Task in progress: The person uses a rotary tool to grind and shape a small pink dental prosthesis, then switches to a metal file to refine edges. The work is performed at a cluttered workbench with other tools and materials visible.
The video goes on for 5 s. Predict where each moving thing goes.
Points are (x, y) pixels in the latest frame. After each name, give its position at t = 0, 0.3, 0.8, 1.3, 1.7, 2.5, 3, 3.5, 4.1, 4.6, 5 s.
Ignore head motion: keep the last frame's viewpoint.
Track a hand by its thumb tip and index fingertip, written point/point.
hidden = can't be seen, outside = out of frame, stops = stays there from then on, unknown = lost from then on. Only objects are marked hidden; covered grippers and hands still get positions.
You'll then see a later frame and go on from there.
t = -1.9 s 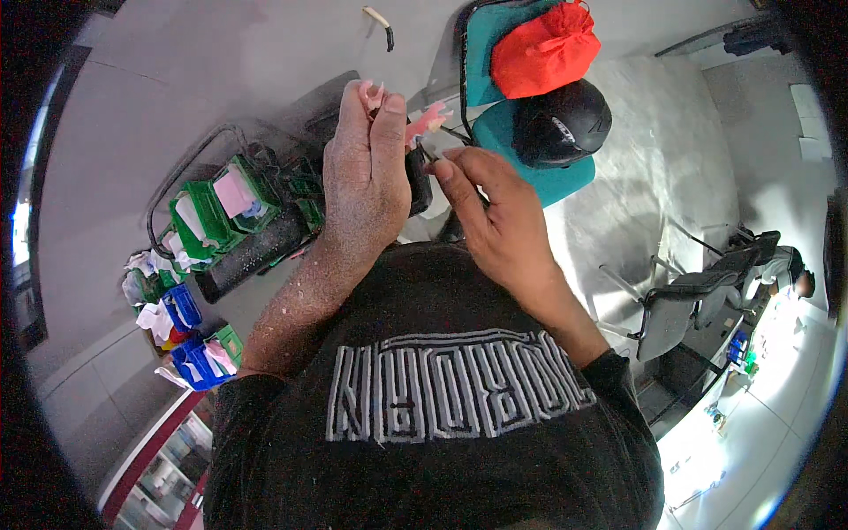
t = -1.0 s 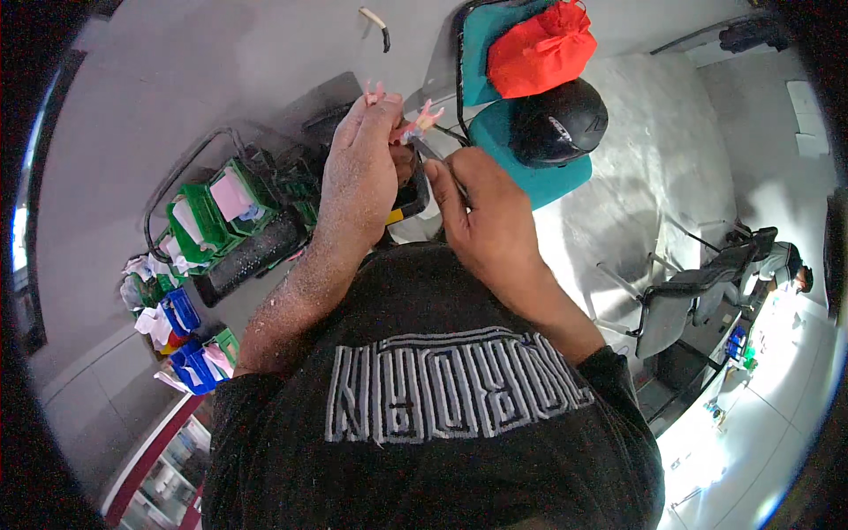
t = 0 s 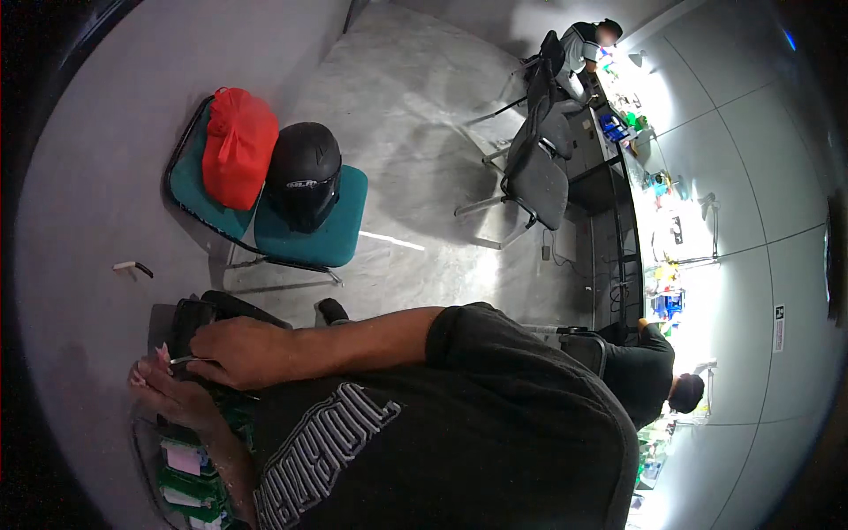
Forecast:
pink partial denture: (160, 358) (163, 358) (173, 352) (166, 351) (162, 365) (170, 361) (178, 360) (180, 357) (185, 350) (180, 363) (182, 364)
metal pliers: (193, 359) (186, 365) (204, 356) (201, 354) (196, 363) (199, 362) (202, 359) (202, 358) (207, 356) stops
left hand: (146, 363)/(145, 361) (155, 359)/(163, 353) (149, 356)/(161, 346) (156, 359)/(155, 362) (154, 369)/(150, 362) (151, 364)/(157, 355) (161, 365)/(164, 347) (161, 357)/(164, 343) (176, 350)/(179, 336) (158, 355)/(176, 338) (161, 352)/(178, 341)
right hand: (198, 373)/(206, 359) (201, 375)/(210, 362) (204, 367)/(208, 350) (201, 369)/(204, 349) (197, 374)/(208, 357) (196, 374)/(211, 357) (201, 373)/(213, 356) (201, 371)/(213, 354) (202, 370)/(222, 351) stops

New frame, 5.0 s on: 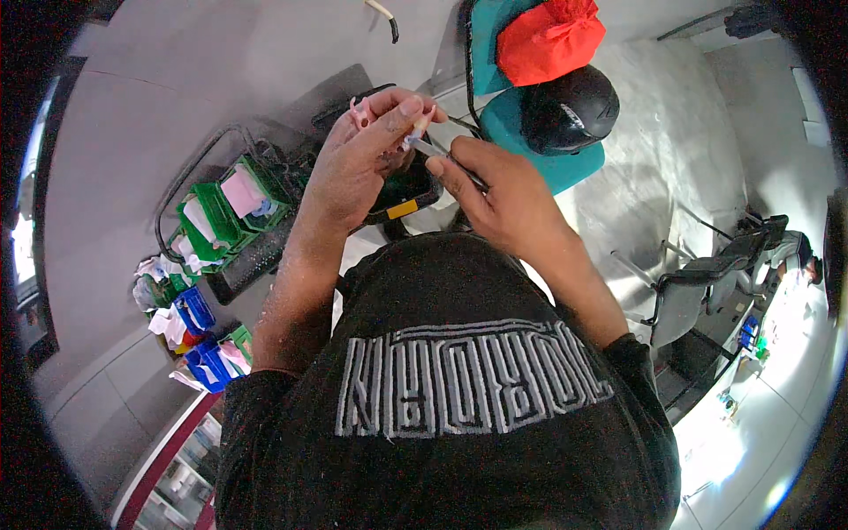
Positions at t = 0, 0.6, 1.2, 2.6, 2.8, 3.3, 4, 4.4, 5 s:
pink partial denture: (412, 132) (410, 132) (406, 130) (412, 126) (379, 115) (353, 114) (361, 101) (364, 114) (353, 134)
metal pliers: (449, 162) (449, 162) (446, 160) (455, 162) (437, 165) (422, 171) (446, 152) (451, 158) (402, 182)
left hand: (409, 101)/(429, 113) (398, 100)/(430, 107) (396, 96)/(428, 104) (402, 117)/(394, 107) (388, 114)/(378, 98) (346, 95)/(361, 95) (359, 99)/(363, 88) (368, 112)/(368, 113) (339, 135)/(340, 119)
right hand: (432, 172)/(462, 174) (431, 173)/(461, 173) (428, 169)/(457, 175) (467, 152)/(456, 166) (459, 144)/(445, 170) (431, 177)/(432, 188) (460, 158)/(445, 173) (465, 149)/(458, 163) (415, 151)/(408, 192)

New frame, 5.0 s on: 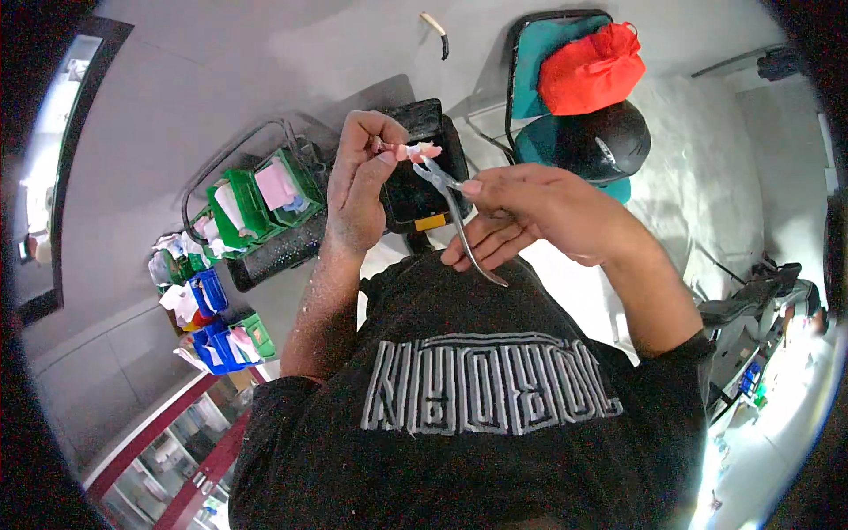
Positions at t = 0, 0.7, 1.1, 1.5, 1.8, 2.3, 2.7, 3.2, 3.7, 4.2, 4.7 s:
pink partial denture: (408, 151) (407, 148) (411, 154) (411, 157) (411, 166) (392, 181) (402, 199) (425, 141) (441, 132) (437, 119) (443, 117)
metal pliers: (453, 205) (454, 202) (450, 214) (457, 210) (454, 222) (462, 220) (448, 220) (499, 199) (484, 196) (473, 160) (471, 158)
left hand: (395, 150)/(396, 133) (395, 154)/(393, 137) (403, 159)/(396, 136) (405, 160)/(397, 138) (402, 159)/(401, 149) (397, 135)/(403, 170) (421, 171)/(419, 174) (401, 121)/(426, 131) (436, 137)/(430, 129) (426, 153)/(437, 133) (433, 153)/(435, 125)
right hand: (470, 179)/(455, 215) (450, 177)/(451, 219) (463, 171)/(444, 219) (461, 182)/(457, 228) (465, 188)/(454, 238) (479, 233)/(482, 251) (466, 232)/(489, 241) (516, 180)/(495, 203) (499, 168)/(481, 194) (483, 178)/(499, 190) (474, 167)/(489, 189)

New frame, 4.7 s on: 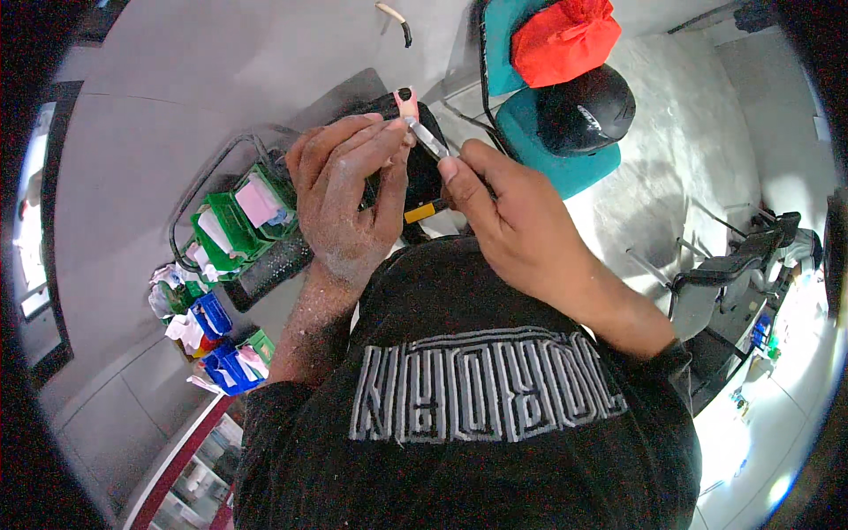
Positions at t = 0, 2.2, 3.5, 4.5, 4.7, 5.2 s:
pink partial denture: (405, 114) (395, 168) (408, 179) (385, 147) (391, 157) (397, 172)
metal pliers: (441, 154) (450, 188) (466, 210) (456, 164) stops
left hand: (400, 154)/(396, 125) (405, 112)/(413, 147) (404, 127)/(405, 133) (328, 114)/(379, 113) (350, 120)/(395, 117) (369, 127)/(404, 133)
right hand: (445, 165)/(466, 184) (460, 203)/(482, 204) (467, 190)/(464, 215) (457, 176)/(484, 173) (462, 177)/(487, 173) (458, 177)/(478, 165)

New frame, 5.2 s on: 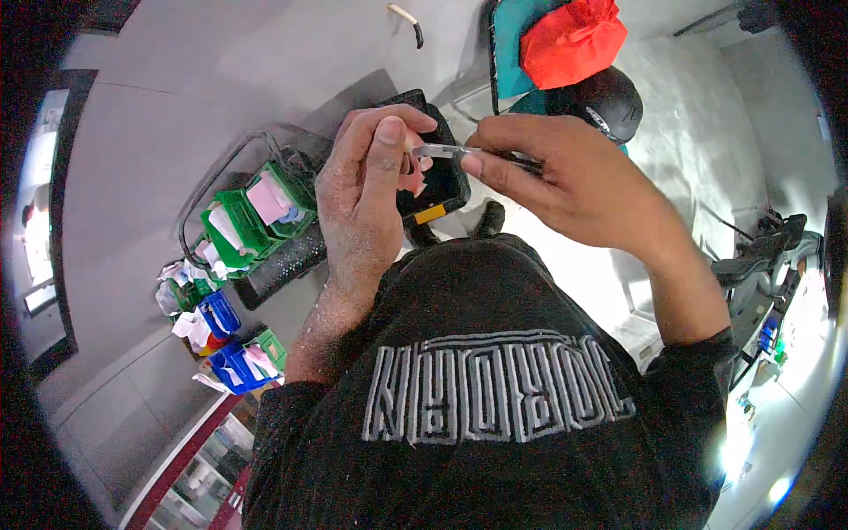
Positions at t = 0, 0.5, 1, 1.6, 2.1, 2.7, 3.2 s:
pink partial denture: (413, 162) (411, 164) (411, 162) (417, 168) (420, 165) (386, 143) (399, 149)
metal pliers: (470, 155) (465, 162) (456, 162) (464, 165) (464, 163) (489, 163) (475, 173)
right hand: (474, 167)/(492, 157) (466, 177)/(486, 166) (467, 179)/(476, 182) (460, 180)/(483, 185) (462, 178)/(487, 188) (500, 154)/(485, 186) (481, 186)/(498, 187)

